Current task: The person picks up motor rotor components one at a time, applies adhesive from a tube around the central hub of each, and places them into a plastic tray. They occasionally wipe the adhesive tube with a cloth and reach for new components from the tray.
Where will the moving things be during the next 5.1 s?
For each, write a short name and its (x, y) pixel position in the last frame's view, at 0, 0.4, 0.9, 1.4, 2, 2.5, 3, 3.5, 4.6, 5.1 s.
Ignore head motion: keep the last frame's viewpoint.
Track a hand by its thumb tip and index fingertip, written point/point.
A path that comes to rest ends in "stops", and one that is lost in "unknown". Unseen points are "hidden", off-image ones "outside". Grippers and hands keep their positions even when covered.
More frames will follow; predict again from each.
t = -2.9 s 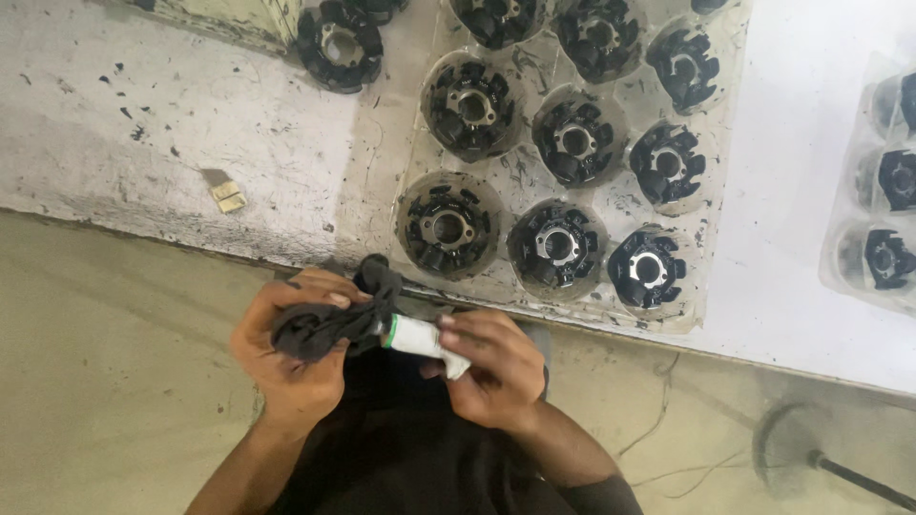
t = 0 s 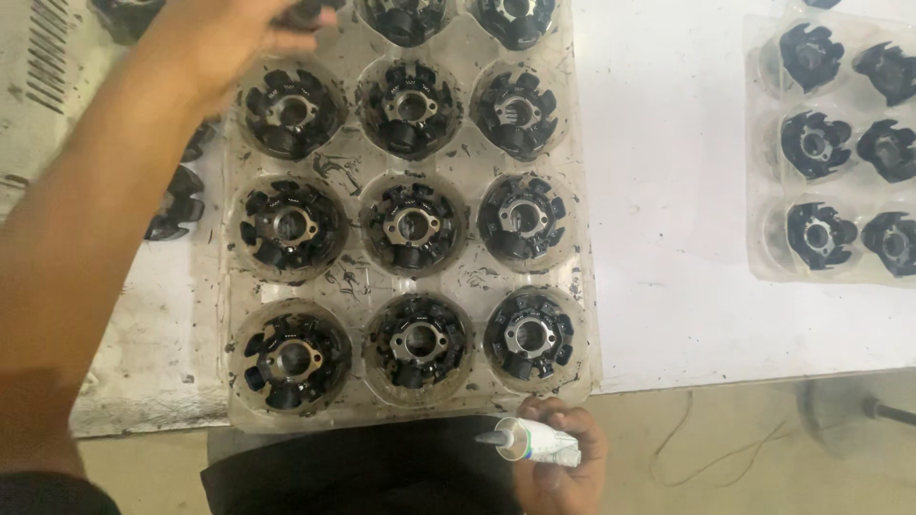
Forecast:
white adhesive tube: (535, 442) (495, 446) (453, 469) (429, 466) (440, 462) (446, 461) (451, 454) (445, 445) (680, 332) (667, 349)
black motor rotor: (303, 11) (217, 375) (251, 464) (246, 480) (269, 457) (276, 446) (304, 416) (306, 409) hidden hidden
left hand: (318, 41)/(330, 32) (148, 458)/(198, 295) (191, 512)/(268, 410) (231, 505)/(278, 427) (244, 477)/(300, 406) (213, 453)/(280, 394) (228, 409)/(280, 358) (232, 397)/(285, 352) unknown
right hand: (550, 473)/(557, 425) (508, 477)/(524, 430) (460, 485)/(479, 467) (441, 474)/(455, 474) (463, 462)/(462, 472) (458, 460)/(468, 471) (457, 459)/(485, 464) (454, 452)/(481, 455) (687, 351)/(689, 332) (675, 369)/(693, 361)

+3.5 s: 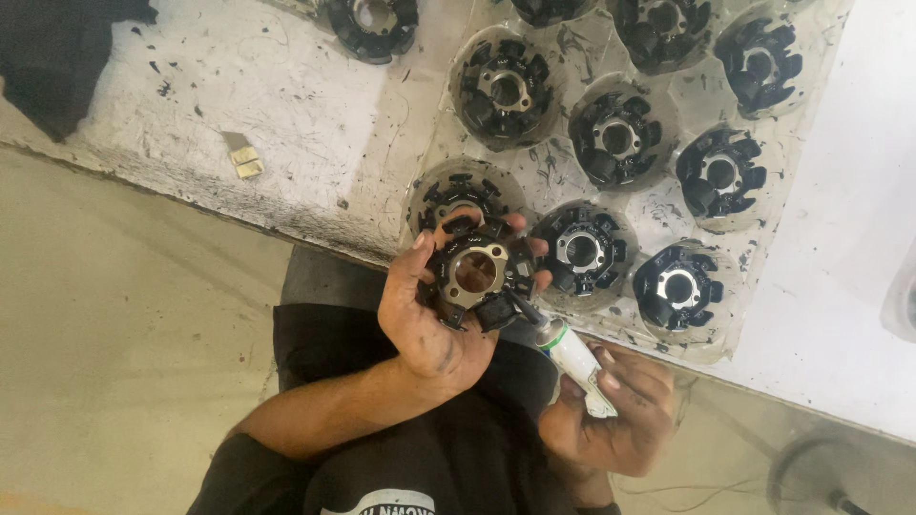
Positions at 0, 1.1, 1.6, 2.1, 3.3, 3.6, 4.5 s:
white adhesive tube: (572, 358) (789, 351) (757, 363) (764, 344) (580, 377) (582, 375) (598, 366)
black motor rotor: hidden hidden hidden outside (513, 290) (514, 279) (510, 275)
right hand: (579, 367)/(612, 378) (792, 369)/(795, 354) (763, 383)/(776, 383) (753, 355)/(778, 359) (585, 380)/(612, 400) (585, 377)/(614, 395) (599, 383)/(642, 391)

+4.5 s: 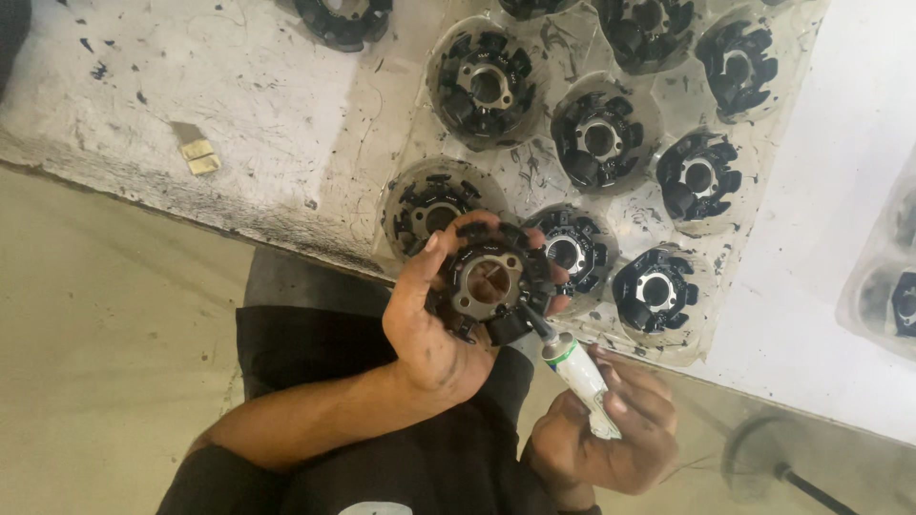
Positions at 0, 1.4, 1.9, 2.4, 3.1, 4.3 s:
white adhesive tube: (577, 372) (700, 361) (690, 366) (702, 354) (598, 403) (586, 413)
black motor rotor: hidden hidden hidden hidden (560, 331) (505, 315)
right hand: (578, 389)/(619, 397) (697, 376)/(715, 389) (690, 380)/(713, 392) (700, 368)/(720, 377) (597, 417)/(634, 426) (588, 422)/(629, 442)

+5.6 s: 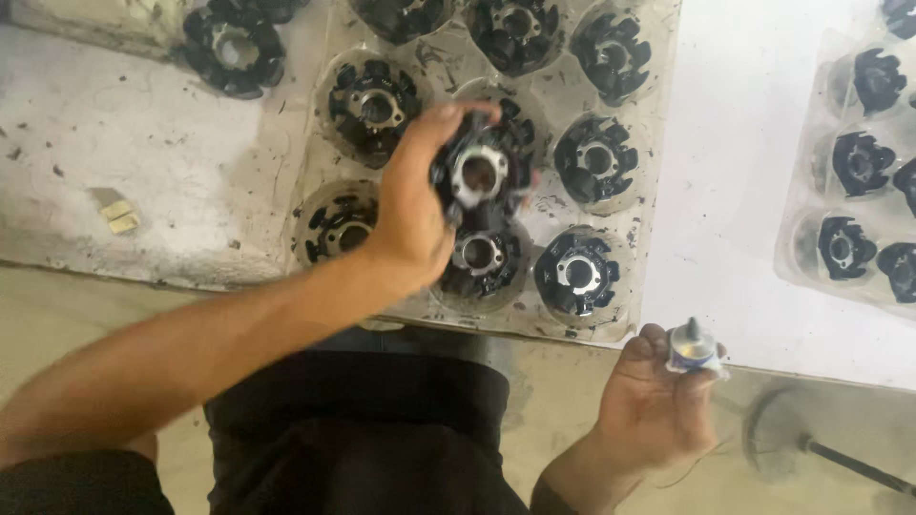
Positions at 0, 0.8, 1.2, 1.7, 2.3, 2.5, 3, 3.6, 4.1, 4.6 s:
white adhesive tube: (693, 351) (804, 12) outside outside outside outside outside outside (847, 148) (709, 161)
black motor rotor: (481, 173) outside outside stops
clear plastic tray of rotors: (490, 122) (490, 122) (482, 79) (494, 82) (727, 35) outside outside outside stops
clear plastic tray of rotors: hidden hidden hidden hidden hidden hidden hidden outside (491, 38) (513, 62)
left hand: (444, 113)/(490, 115) outside (355, 355)/(311, 364) (416, 365)/(395, 364) (403, 219)/(375, 178) (737, 112)/(725, 58) (773, 176)/(766, 141) (734, 232)/(716, 197) (642, 226)/(645, 197) (282, 145)/(223, 87)
right hand: (706, 379)/(710, 347) (745, 9)/(757, 1) outside outside outside outside outside outside (801, 137)/(801, 142) (661, 160)/(665, 160)

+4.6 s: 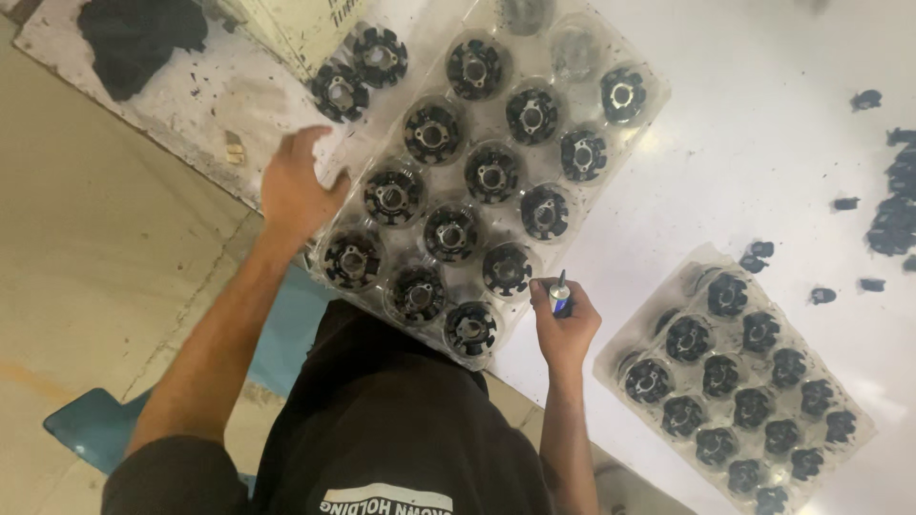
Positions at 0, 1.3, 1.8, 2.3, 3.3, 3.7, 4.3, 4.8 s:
white adhesive tube: (560, 298) (469, 305) (439, 344) (460, 339) (443, 376) (439, 378) (516, 377) (521, 287)
black motor rotor: (339, 92) (349, 118) hidden hidden hidden (523, 9) stops
black motor rotor: (378, 57) (378, 57) (378, 57) (378, 57) (577, 80) (576, 73) (575, 60) (575, 60)
black motor rotor: (623, 94) (623, 94) (623, 94) (623, 94) (623, 94) (623, 94) (654, 81) (423, 126)
left hand: (347, 175)/(332, 136) (328, 145)/(345, 127) unknown
right hand: (537, 284)/(542, 284) (453, 285)/(463, 279) (425, 324)/(434, 319) (441, 319)/(449, 315) (426, 356)/(433, 353) (420, 360)/(429, 357) (511, 387)/(539, 365) (512, 296)/(543, 290)

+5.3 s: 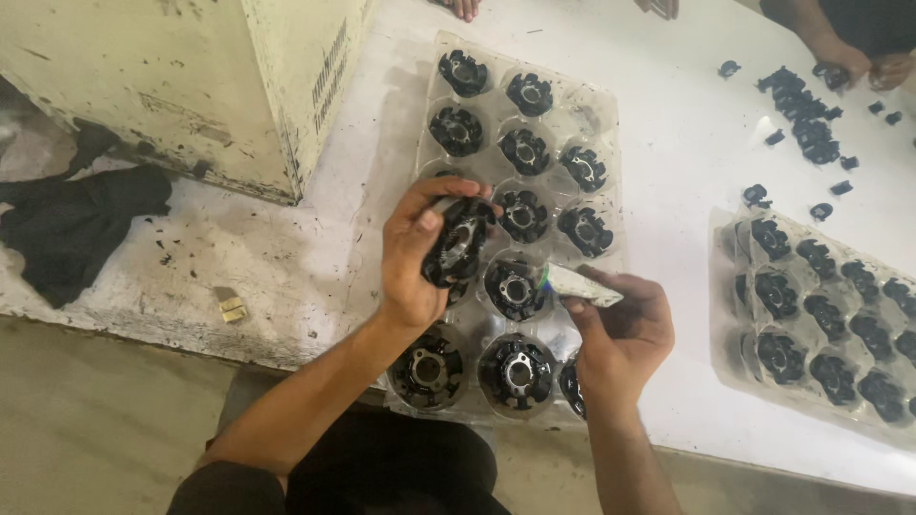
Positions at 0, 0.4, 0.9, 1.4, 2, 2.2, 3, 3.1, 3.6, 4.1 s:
white adhesive tube: (575, 285) (561, 322) (546, 324) (546, 331) (547, 334) (567, 333) (590, 329) (585, 340) (549, 359) (549, 361)
black motor rotor: (458, 240) (469, 246) (476, 251) (477, 258) (463, 258) (464, 259) (471, 267) (473, 270) (480, 287) (480, 289)
left hand: (433, 216)/(468, 190) (463, 234)/(494, 209) (469, 240)/(497, 220) (470, 242)/(495, 221) (424, 232)/(460, 214) (424, 237)/(459, 217) (440, 241)/(472, 231) (441, 244)/(475, 238) (446, 260)/(479, 256) (444, 262)/(478, 259)
right hand: (575, 301)/(606, 282) (559, 330)/(602, 340) (547, 333)/(587, 345) (551, 337)/(584, 352) (550, 338)/(591, 352) (566, 342)/(614, 353) (590, 348)/(630, 348) (587, 350)/(630, 358) (546, 366)/(586, 383) (544, 366)/(584, 386)

